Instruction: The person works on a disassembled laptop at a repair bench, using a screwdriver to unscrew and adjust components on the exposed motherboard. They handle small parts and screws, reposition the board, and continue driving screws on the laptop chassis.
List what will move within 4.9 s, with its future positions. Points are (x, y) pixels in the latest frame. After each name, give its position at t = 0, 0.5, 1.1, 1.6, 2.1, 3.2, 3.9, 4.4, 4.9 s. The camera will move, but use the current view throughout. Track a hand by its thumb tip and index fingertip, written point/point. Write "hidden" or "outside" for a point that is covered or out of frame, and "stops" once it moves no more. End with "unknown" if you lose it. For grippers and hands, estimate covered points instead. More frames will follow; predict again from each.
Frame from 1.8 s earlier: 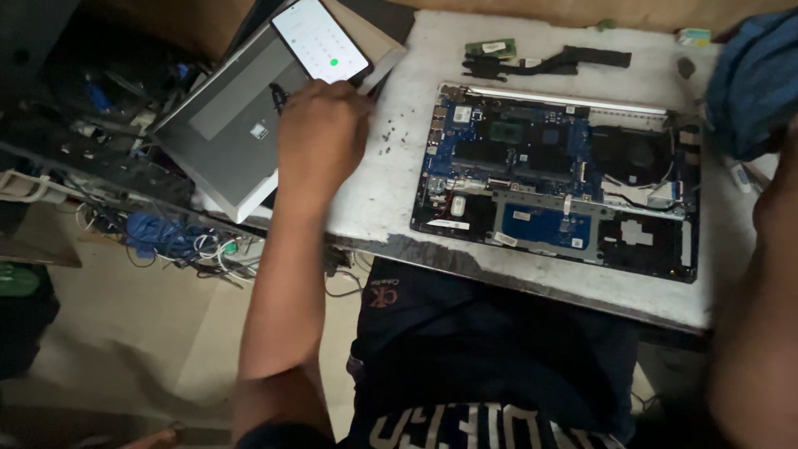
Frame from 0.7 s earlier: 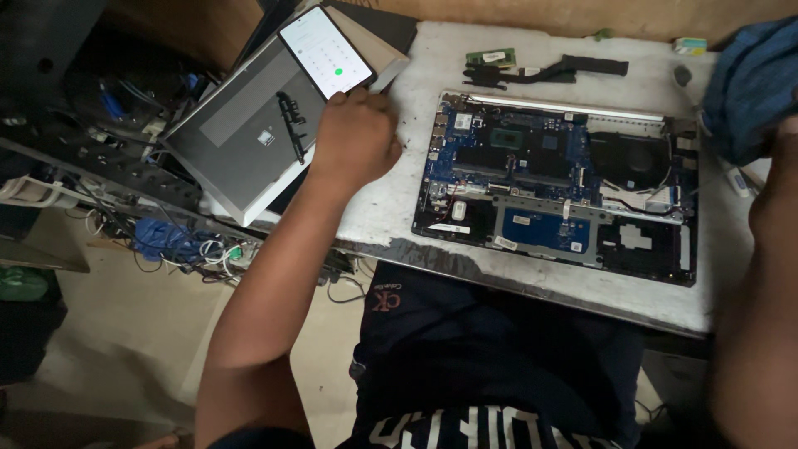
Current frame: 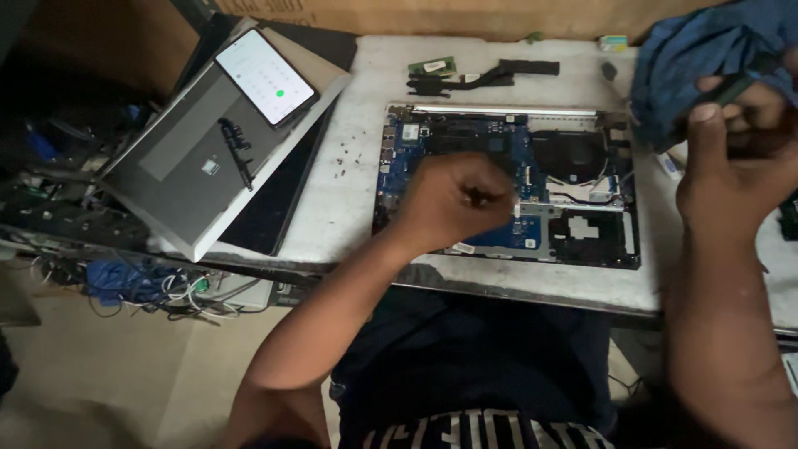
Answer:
dark green-handled screwdriver: (701, 109) (667, 139) (656, 141) (637, 146) (637, 148) (666, 63) (529, 38) (341, 30) (336, 31)
tiny screw: hidden (563, 191) (563, 192) (552, 193) (549, 201) (601, 111) (475, 104) (332, 93) (331, 93)
left hand: (507, 205)/(501, 199) (553, 191)/(549, 173) (554, 203)/(551, 184) (544, 198)/(547, 177) (538, 196)/(546, 176) (504, 191)/(507, 179) (497, 202)/(501, 191) (446, 218)/(438, 213) (449, 219)/(441, 215)
right hand: (708, 128)/(722, 106) (686, 134)/(770, 102) (668, 138)/(751, 108) (640, 145)/(724, 113) (643, 148)/(730, 116) (666, 73)/(737, 21) (538, 53)/outside (340, 26)/outside (335, 27)/outside

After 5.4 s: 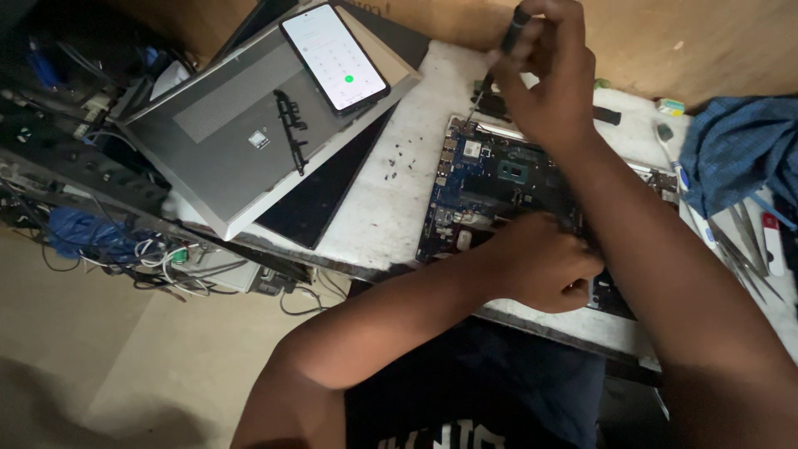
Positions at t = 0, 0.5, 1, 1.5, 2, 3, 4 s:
dark green-handled screwdriver: (496, 65) (487, 74) (488, 82) (491, 76) (470, 74) (471, 72) (488, 96)
tiny screw: (468, 122) (464, 128) (465, 132) (463, 132) (449, 124) (451, 122) hidden
left hand: (578, 286)/(569, 277) (572, 292)/(561, 284) (574, 298)/(562, 290) (577, 298)/(566, 286) (567, 296)/(559, 281) (564, 289)/(551, 280) (567, 303)/(558, 292)
right hand: (498, 56)/(530, 18) (494, 56)/(523, 36) (492, 63)/(523, 33) (489, 59)/(528, 39) (475, 55)/(508, 31) (472, 51)/(503, 27) (492, 83)/(533, 52)

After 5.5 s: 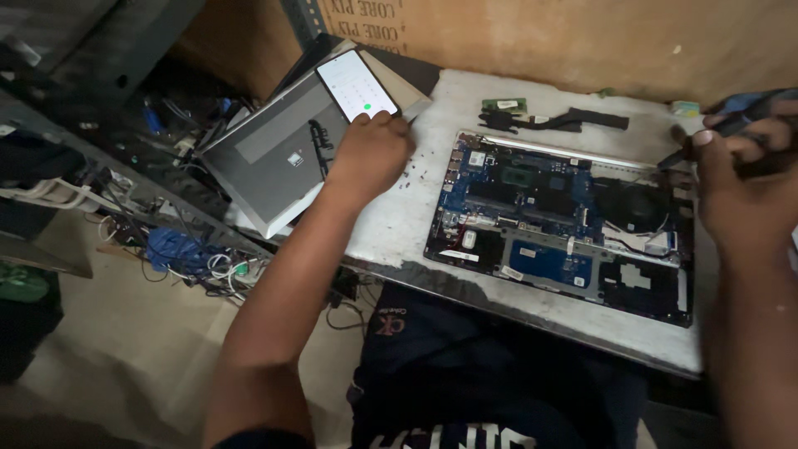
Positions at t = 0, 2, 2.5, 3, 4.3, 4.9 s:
dark green-handled screwdriver: (698, 145) hidden hidden hidden (648, 160) (634, 167)
left hand: (396, 157)/(397, 158) (425, 144)/(418, 139) (408, 151)/(410, 142) (437, 154)/(437, 141) (551, 205)/(558, 185) (546, 198)/(554, 180)

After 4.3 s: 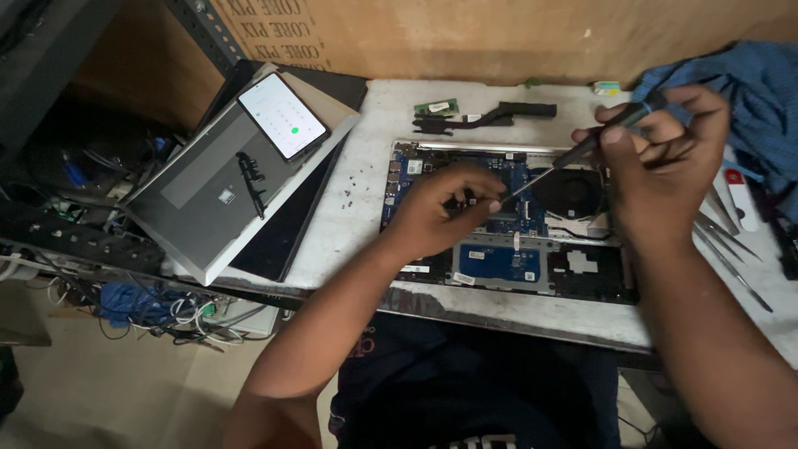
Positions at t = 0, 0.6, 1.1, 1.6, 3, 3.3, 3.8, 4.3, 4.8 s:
dark green-handled screwdriver: (583, 148) (572, 157) (563, 155) (578, 149) (655, 116) (652, 121) (641, 126) (642, 123) (635, 115)
tiny screw: (501, 202) (495, 195) (487, 197) (502, 191) (594, 165) stops
left hand: (492, 211)/(496, 189) (486, 205)/(491, 184) (478, 204)/(480, 199) (457, 184)/(468, 192) (453, 212)/(453, 211) stops
right hand: (612, 129)/(667, 106) (591, 143)/(652, 127) (579, 155)/(641, 128) (597, 143)/(659, 119) (665, 106)/(718, 81) (662, 112)/(715, 85) (638, 120)/(692, 91) (634, 110)/(695, 85) (626, 106)/(686, 77)

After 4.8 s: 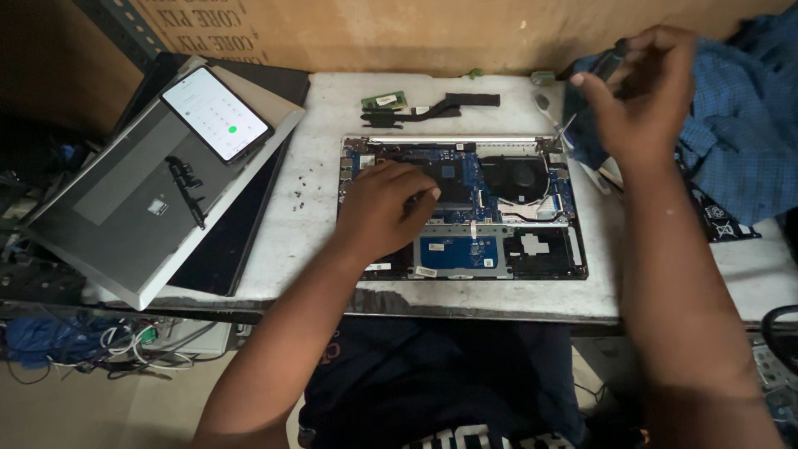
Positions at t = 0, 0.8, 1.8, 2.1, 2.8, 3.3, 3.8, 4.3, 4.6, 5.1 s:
dark green-handled screwdriver: (592, 90) (594, 94) (588, 90) (590, 95) (599, 96) (594, 90) (585, 106) (601, 119) (604, 120) (631, 112)
left hand: (432, 197)/(429, 195) (433, 197)/(431, 195) (429, 198)/(426, 195) (428, 198)/(427, 192) (429, 199)/(426, 195) (429, 198)/(426, 197) (434, 212)/(432, 206) (446, 220)/(445, 214) (447, 220)/(449, 217) (436, 209)/(441, 204)
right hand: (583, 81)/(635, 51) (599, 73)/(631, 47) (580, 64)/(630, 42) (588, 75)/(635, 48) (584, 82)/(633, 55) (590, 77)/(630, 58) (586, 83)/(616, 59) (607, 89)/(639, 65) (610, 93)/(640, 71) (638, 92)/(681, 81)

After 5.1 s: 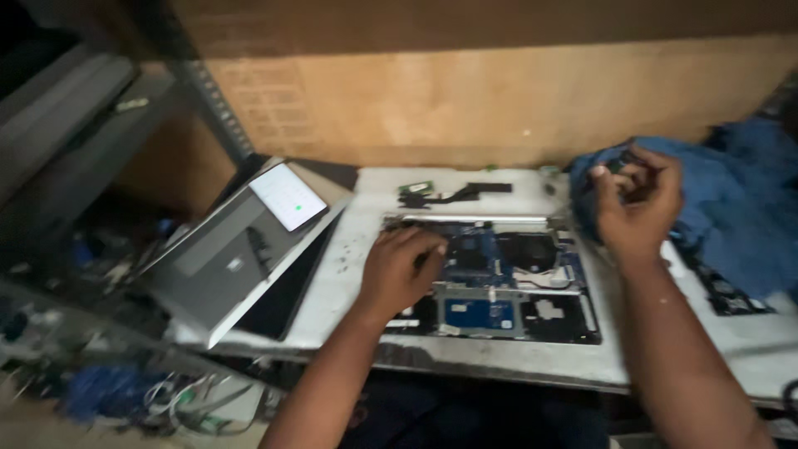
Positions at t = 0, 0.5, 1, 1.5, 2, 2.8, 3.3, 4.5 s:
dark green-handled screwdriver: (598, 186) (587, 190) (580, 196) (574, 196) (574, 199) (562, 194) (558, 202) (543, 209)
left hand: (439, 251)/(443, 247) (319, 242)/(320, 238) (328, 255)/(330, 255) (335, 253)/(341, 254) (352, 245)/(352, 241) (409, 260)/(421, 262) (433, 271)/(440, 268) (319, 249)/(323, 248)
right hand: (602, 171)/(632, 163) (591, 184)/(619, 168) (581, 183)/(610, 163) (578, 185)/(600, 164) (579, 185)/(603, 164) (579, 183)/(608, 161) (576, 184)/(604, 166) (552, 195)/(572, 172)

